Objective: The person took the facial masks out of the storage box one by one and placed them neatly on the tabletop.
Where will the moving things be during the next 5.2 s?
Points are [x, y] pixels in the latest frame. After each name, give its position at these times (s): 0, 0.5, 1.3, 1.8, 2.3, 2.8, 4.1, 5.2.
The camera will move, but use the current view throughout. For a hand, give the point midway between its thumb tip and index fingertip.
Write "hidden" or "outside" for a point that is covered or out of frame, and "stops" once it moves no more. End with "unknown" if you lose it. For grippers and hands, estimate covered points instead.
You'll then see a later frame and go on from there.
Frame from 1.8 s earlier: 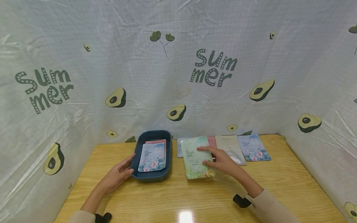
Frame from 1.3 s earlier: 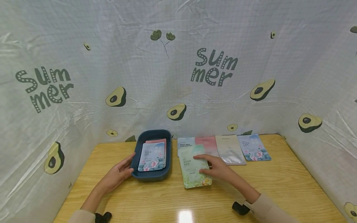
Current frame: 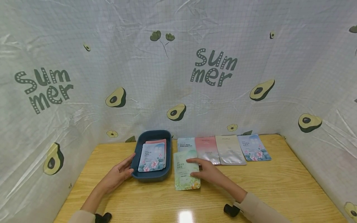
green floral facial mask packet: [187, 170] [186, 172] [185, 173] [185, 173] [185, 173] [185, 173] [181, 176] [181, 176]
right hand: [185, 168] [186, 169] [185, 172] [186, 173] [188, 173] [188, 172] [144, 141] [143, 147]

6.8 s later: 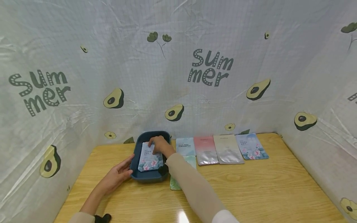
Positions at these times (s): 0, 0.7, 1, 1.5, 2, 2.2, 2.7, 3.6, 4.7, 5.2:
blue floral facial mask packet: [151, 156] [149, 150] [148, 150] [149, 147] [149, 145] [150, 143] [160, 140] [180, 140] [206, 162] [210, 168]
right hand: [149, 150] [147, 144] [146, 145] [146, 142] [147, 140] [148, 138] [158, 135] [179, 135] [202, 157] [206, 162]

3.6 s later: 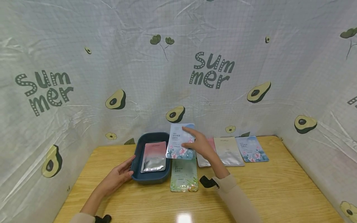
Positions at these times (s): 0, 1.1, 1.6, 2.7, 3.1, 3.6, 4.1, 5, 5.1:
blue floral facial mask packet: [181, 141] [207, 162] [211, 169] stops
right hand: [180, 136] [203, 158] [207, 163] [209, 167] [210, 168] [203, 161] [188, 152] [161, 136] [157, 136]

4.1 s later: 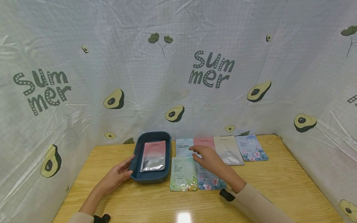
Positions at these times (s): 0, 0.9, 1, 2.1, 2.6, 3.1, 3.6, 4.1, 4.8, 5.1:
right hand: [187, 153] [160, 136] [156, 136] [143, 136] [143, 143] [147, 153] [150, 151] [145, 150] [144, 149] [144, 146]

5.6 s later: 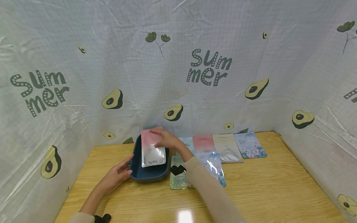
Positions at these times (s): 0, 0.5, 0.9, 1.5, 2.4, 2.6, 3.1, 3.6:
pink and silver facial mask packet: [153, 147] [163, 141] [170, 138] [191, 145] [219, 154] [226, 155] [241, 159] [241, 166]
right hand: [150, 138] [160, 132] [169, 129] [190, 134] [217, 145] [223, 148] [238, 153] [237, 159]

